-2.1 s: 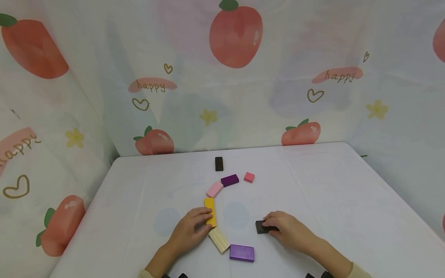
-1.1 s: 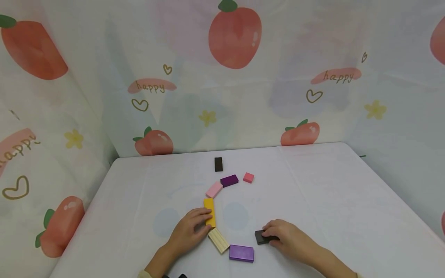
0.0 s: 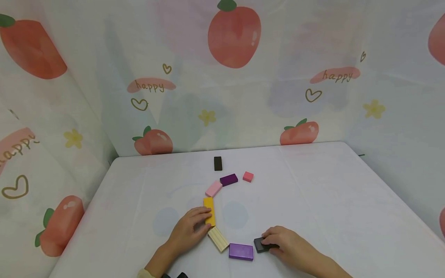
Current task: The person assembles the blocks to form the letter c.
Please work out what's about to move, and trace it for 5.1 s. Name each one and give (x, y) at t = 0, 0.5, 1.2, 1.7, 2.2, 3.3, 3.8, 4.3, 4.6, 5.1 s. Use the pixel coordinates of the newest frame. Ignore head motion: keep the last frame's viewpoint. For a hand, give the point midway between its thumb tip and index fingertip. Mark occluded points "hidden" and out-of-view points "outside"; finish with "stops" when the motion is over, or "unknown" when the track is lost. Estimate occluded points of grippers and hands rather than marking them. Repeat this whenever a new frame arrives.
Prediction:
left hand: (220, 220) (226, 227) (245, 253) stops
right hand: (275, 247) (274, 246) (274, 246) (274, 248) (274, 250) (272, 252) (266, 253) (265, 252) (264, 251) (260, 251)

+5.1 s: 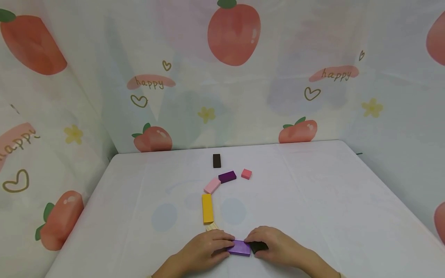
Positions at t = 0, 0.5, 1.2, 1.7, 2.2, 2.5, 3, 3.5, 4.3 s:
left hand: (240, 249) (241, 249) (240, 249) (240, 249) (240, 249) (241, 249) (240, 249) (241, 247) (223, 224)

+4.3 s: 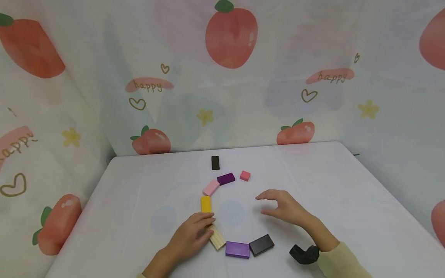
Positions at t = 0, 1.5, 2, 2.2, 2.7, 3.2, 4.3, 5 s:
small coral pink square block: (245, 175) (245, 177) (250, 181) (251, 183) (257, 189) (261, 195) (269, 210) (273, 218)
right hand: (267, 205) (251, 176) (256, 181) (257, 183) (263, 189) (266, 195) (275, 211) (278, 218)

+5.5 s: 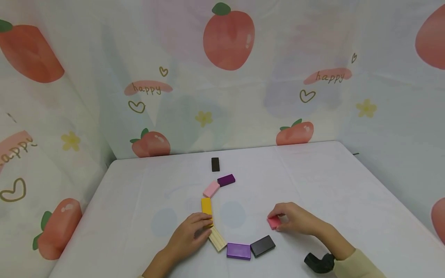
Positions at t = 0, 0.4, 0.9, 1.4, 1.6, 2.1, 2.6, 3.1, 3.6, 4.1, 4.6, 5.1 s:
small coral pink square block: (274, 222) (274, 226) (274, 229) (275, 232) stops
right hand: (279, 223) (279, 226) (279, 230) (280, 233) (279, 234) (281, 236) (281, 236) (282, 238) (282, 238) (282, 237) (281, 237) (264, 202)

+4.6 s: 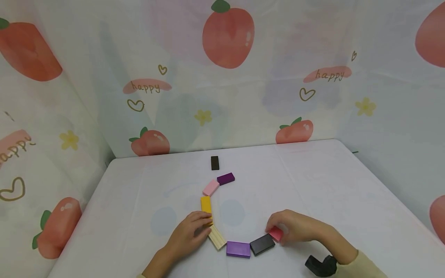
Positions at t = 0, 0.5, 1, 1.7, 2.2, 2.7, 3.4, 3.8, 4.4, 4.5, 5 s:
narrow dark brown block: (215, 163) (215, 163) (215, 163) (215, 163) (213, 163) (216, 158) (223, 160) (233, 161) (238, 167) stops
right hand: (280, 235) (264, 201) (240, 179) (224, 164) (223, 163) (226, 166) (232, 162) (241, 163) (248, 169) stops

